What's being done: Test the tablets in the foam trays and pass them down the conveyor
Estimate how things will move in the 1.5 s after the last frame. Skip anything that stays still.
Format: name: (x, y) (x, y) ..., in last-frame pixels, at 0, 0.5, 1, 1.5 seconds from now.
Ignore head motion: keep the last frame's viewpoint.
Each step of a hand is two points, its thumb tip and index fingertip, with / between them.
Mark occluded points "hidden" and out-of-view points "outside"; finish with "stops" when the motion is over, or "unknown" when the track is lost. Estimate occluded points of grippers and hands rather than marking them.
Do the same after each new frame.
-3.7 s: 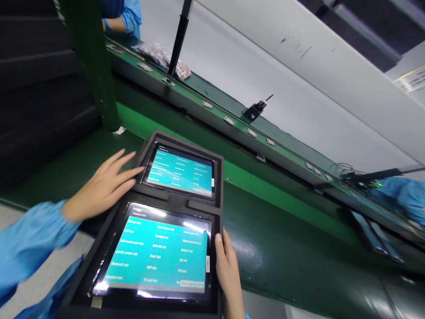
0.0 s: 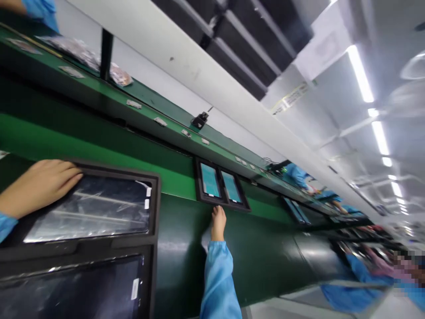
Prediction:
left hand: (79, 175)/(84, 174) (88, 171)/(83, 169) (84, 171)/(81, 168) (19, 200)/(34, 177)

